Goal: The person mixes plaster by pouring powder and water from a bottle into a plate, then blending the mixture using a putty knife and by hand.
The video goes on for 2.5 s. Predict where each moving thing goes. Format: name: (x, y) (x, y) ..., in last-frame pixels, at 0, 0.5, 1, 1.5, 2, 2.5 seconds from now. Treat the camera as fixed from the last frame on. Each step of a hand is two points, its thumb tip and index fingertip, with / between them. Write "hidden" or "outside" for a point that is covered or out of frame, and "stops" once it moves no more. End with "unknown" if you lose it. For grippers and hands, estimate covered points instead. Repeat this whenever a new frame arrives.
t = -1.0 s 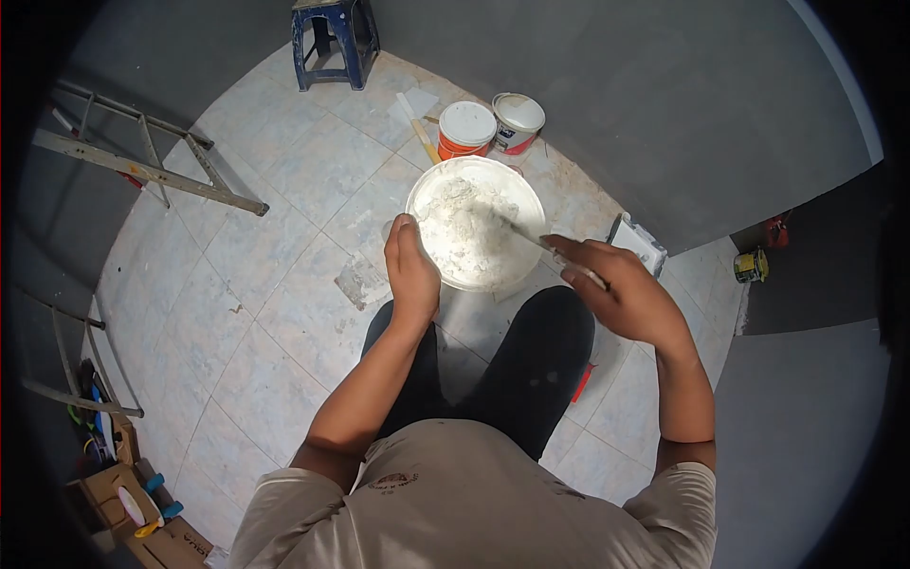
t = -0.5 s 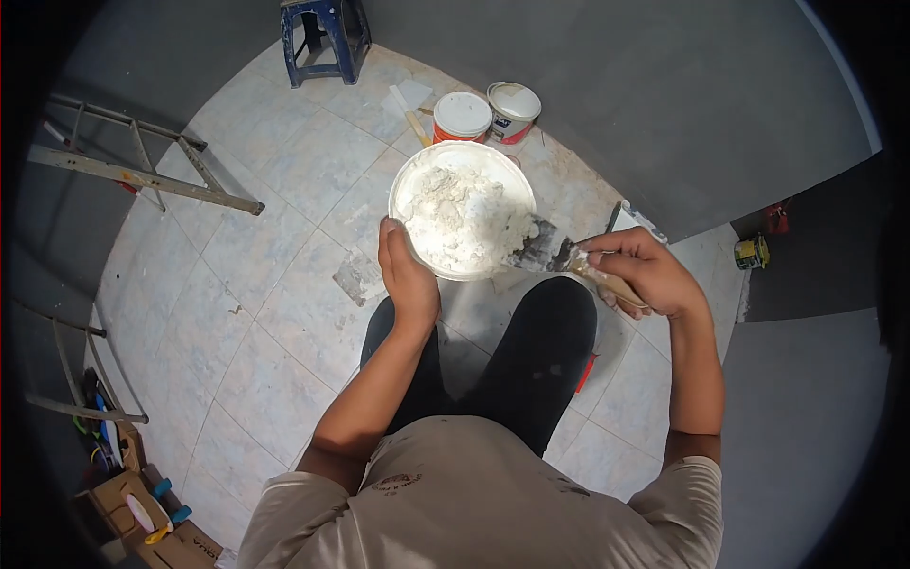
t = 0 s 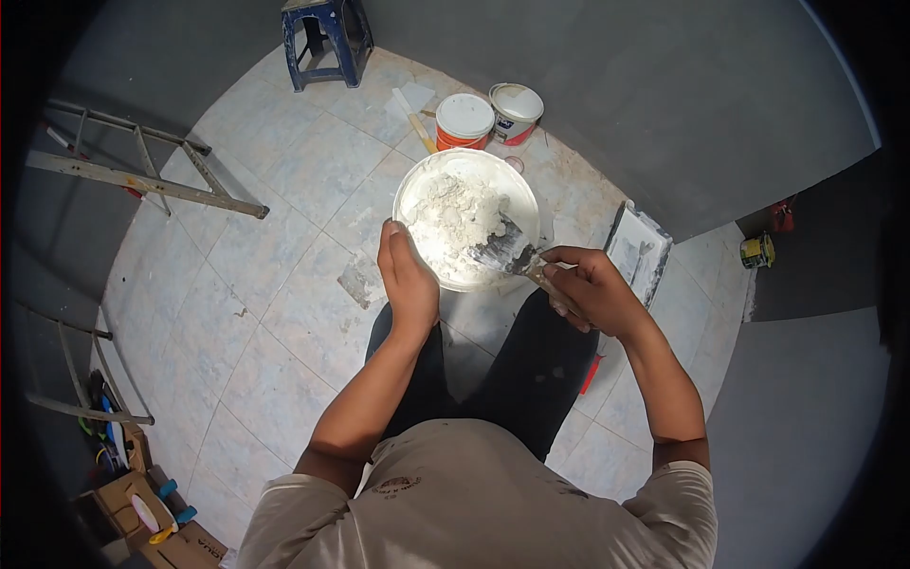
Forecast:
white round plate of plaster: (465, 219) (466, 224) (490, 257) (501, 263) (507, 212) (498, 205)
putty knife with wooden handle: (526, 262) (562, 242) (577, 213) (530, 190) (521, 226) (523, 236)
left hand: (399, 235)/(404, 220) (388, 227)/(408, 214) (420, 212)/(442, 224) (449, 217)/(456, 217) (434, 189)/(457, 194) (431, 185)/(453, 184)
right hand: (547, 270)/(534, 274) (584, 242)/(576, 255) (602, 203)/(596, 214) (558, 192)/(561, 183) (550, 281)/(539, 236) (571, 291)/(542, 243)

